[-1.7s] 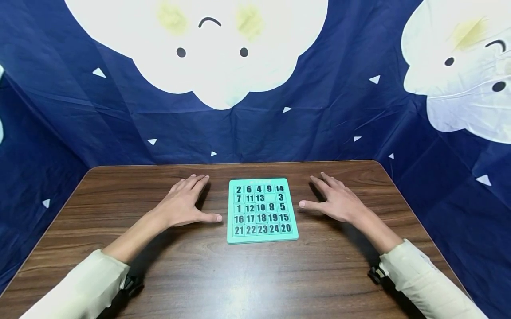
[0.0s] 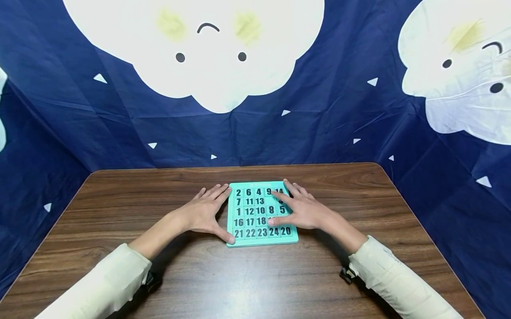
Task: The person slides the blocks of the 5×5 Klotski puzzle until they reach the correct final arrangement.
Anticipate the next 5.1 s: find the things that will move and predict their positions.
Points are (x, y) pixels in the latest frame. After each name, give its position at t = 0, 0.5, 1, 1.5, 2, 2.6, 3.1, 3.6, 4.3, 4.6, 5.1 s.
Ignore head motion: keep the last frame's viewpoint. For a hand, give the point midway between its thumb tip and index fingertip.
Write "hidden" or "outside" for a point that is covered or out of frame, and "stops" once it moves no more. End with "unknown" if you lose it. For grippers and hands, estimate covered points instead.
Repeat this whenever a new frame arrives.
teal number tile 6: (248, 192) (248, 192) (248, 192) (248, 192) (248, 192) (249, 192) (260, 191) hidden hidden hidden hidden
teal number tile 2: (239, 192) (239, 192) (239, 192) (239, 192) (239, 192) (239, 192) (239, 192) (239, 192) (249, 192) stops

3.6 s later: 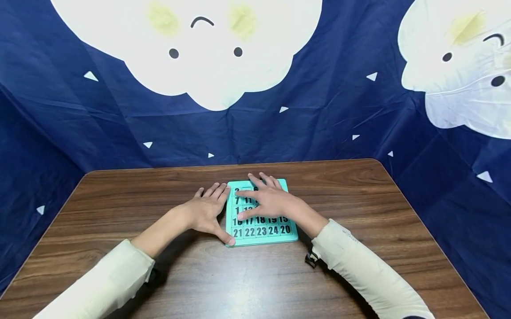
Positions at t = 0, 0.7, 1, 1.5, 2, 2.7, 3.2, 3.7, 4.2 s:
teal number tile 2: (237, 191) (248, 191) (248, 191) (248, 191) (248, 191) (248, 191) (248, 191) (248, 192) (248, 200)
right hand: (230, 205) (231, 213) (229, 208) (232, 221) (236, 213) (239, 212) (244, 217) (239, 202) (234, 202)

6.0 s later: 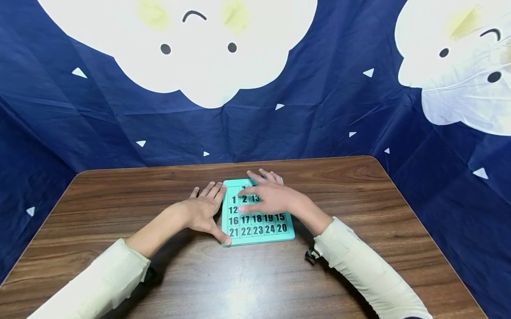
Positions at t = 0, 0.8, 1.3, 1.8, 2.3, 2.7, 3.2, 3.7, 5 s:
teal number tile 2: (244, 199) (244, 199) (244, 199) (244, 199) (243, 190) (243, 190) (243, 190) (243, 189) hidden
teal number tile 13: (255, 198) (255, 198) (255, 198) (255, 198) (255, 198) (248, 198) stops
right hand: (232, 204) (237, 207) (234, 202) (233, 205) (240, 200) (238, 208) (245, 202) (235, 201) (226, 207)

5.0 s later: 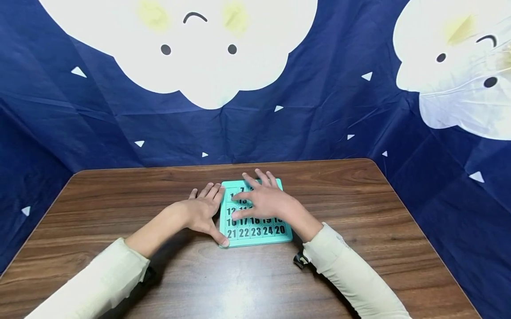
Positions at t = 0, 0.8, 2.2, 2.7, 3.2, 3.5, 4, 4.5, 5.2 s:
teal number tile 9: (263, 199) (263, 199) (263, 199) (263, 199) (263, 199) (263, 199) (263, 199) (263, 199) (253, 200)
teal number tile 13: (243, 201) (232, 201) stops
right hand: (225, 208) (229, 215) (241, 207) (248, 193) (259, 186) (257, 193) (249, 190) (251, 196) (256, 195)

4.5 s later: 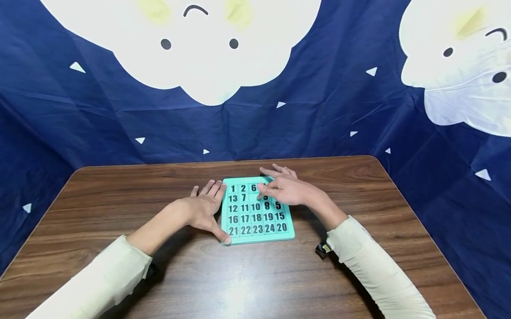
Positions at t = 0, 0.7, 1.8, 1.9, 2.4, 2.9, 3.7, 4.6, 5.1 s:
teal number tile 9: (265, 197) (254, 197) (254, 197) (254, 197) (254, 197) (254, 197) (265, 196) stops
teal number tile 3: (268, 197) (268, 197) (268, 197) (268, 197) (263, 196) (253, 188) stops
right hand: (252, 194) (258, 193) (261, 187) (259, 186) (261, 192) (252, 193) (251, 191) (266, 180) (269, 191)

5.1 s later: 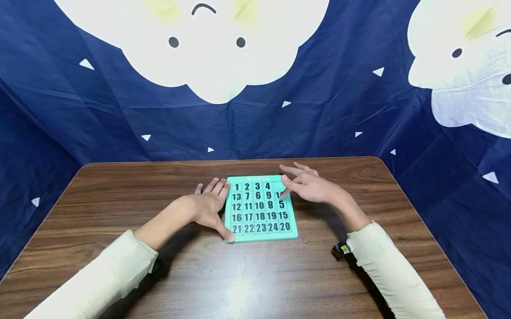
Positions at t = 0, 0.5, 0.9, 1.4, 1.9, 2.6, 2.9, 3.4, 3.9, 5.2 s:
teal number tile 11: (248, 206) (248, 206) (248, 206) (248, 206) (248, 206) (249, 206) (260, 206) stops
teal number tile 13: (236, 197) (236, 197) (236, 197) (236, 197) (236, 197) (236, 197) (236, 197) (236, 197) (237, 207) (237, 207)
teal number tile 8: (271, 205) (271, 205) (278, 204) stops
teal number tile 10: (259, 206) (259, 206) (259, 206) (259, 206) (259, 205) (267, 205) stops
right hand: (273, 190) (274, 189) (272, 200) (261, 193) (256, 199) (244, 204) (248, 201) (239, 202) (232, 204) (242, 183)

